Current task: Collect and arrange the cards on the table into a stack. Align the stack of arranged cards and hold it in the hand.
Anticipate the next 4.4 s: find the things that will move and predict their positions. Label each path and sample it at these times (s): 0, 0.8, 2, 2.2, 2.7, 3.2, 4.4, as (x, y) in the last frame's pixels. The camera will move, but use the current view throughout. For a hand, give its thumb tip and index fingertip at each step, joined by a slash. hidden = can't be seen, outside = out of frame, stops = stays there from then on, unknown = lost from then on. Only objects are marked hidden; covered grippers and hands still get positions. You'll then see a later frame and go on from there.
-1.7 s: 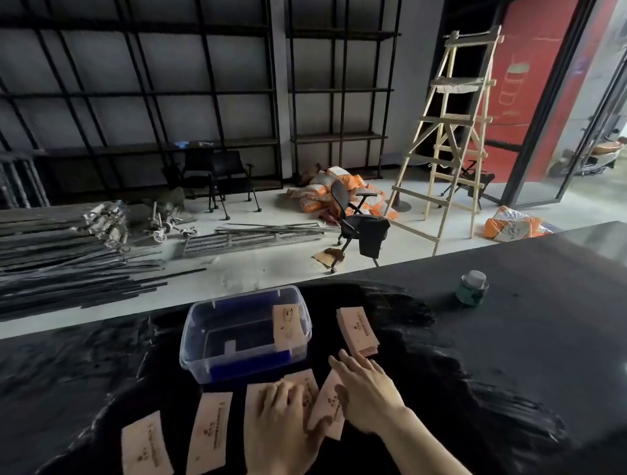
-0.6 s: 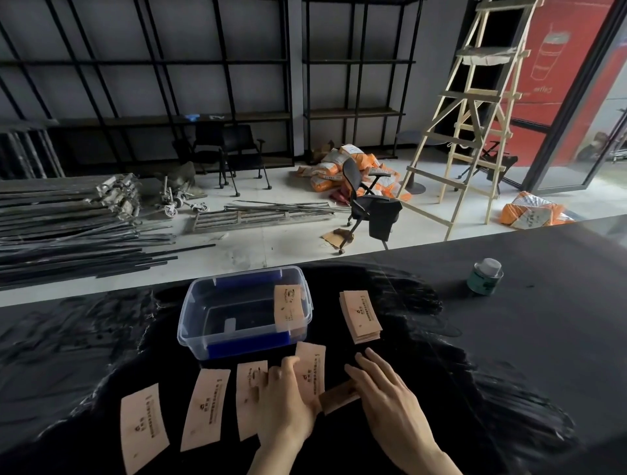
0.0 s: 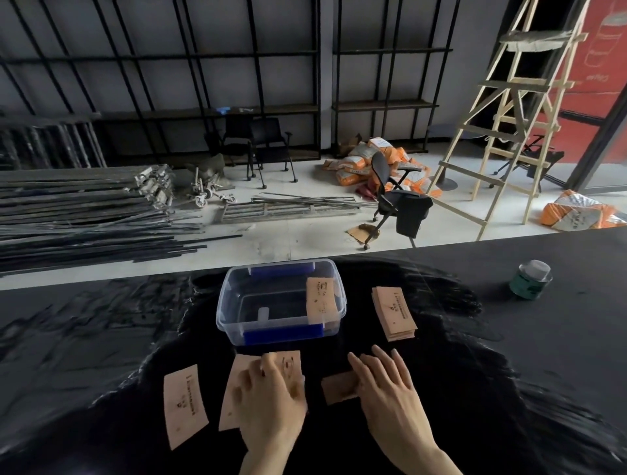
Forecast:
brown printed card: (341, 387) (327, 387) (281, 393) (275, 391) (283, 389) (309, 368) hidden
brown printed card: (236, 390) (245, 376) hidden hidden hidden hidden hidden
brown printed card: (184, 405) (184, 405) (184, 405) (182, 389) hidden hidden hidden
left hand: (304, 375)/(279, 356) (297, 400)/(286, 352) (227, 379)/(236, 355) (214, 404)/(180, 385) (277, 367)/(281, 354) (303, 381)/(307, 354) (394, 316)/(380, 313)
right hand: (364, 394)/(355, 356) (347, 398)/(340, 354) (301, 401)/(289, 359) (292, 397)/(287, 361) (288, 403)/(285, 353) (306, 375)/(314, 325) (404, 317)/(397, 315)

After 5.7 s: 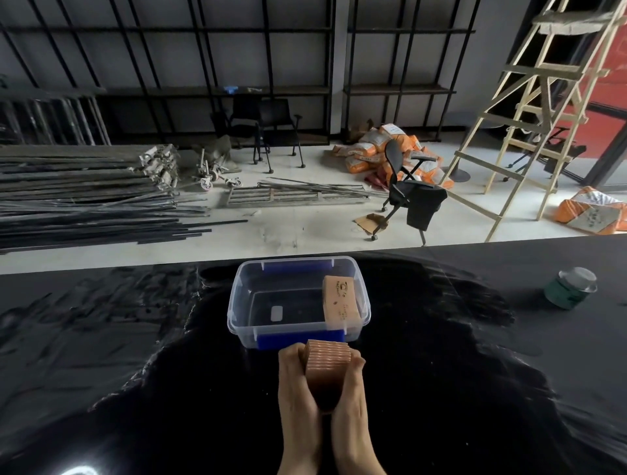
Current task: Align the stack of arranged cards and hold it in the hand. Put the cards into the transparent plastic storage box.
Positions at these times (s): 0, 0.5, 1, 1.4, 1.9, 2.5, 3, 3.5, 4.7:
clear plastic storage box: (299, 302) (299, 302) (299, 302) (299, 302) (299, 302) (299, 302) (299, 302) (299, 302) (293, 337)
stack of brown cards: hidden hidden (307, 390) (300, 394) (299, 385) (304, 379) (309, 380) (297, 353) (275, 308)

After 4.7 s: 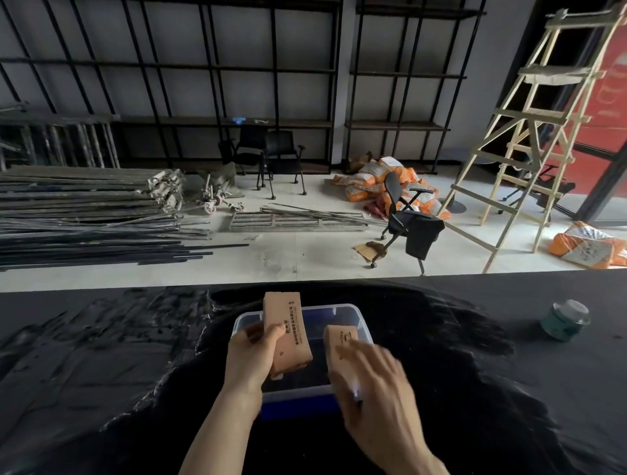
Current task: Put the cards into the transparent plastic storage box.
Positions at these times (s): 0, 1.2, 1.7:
stack of brown cards: (287, 331) (313, 360) (322, 357)
left hand: (282, 321)/(278, 322) (316, 342)/(299, 350) (321, 354)/(307, 333)
right hand: (332, 373)/(337, 343) (384, 366)/(398, 338) (390, 365)/(402, 336)

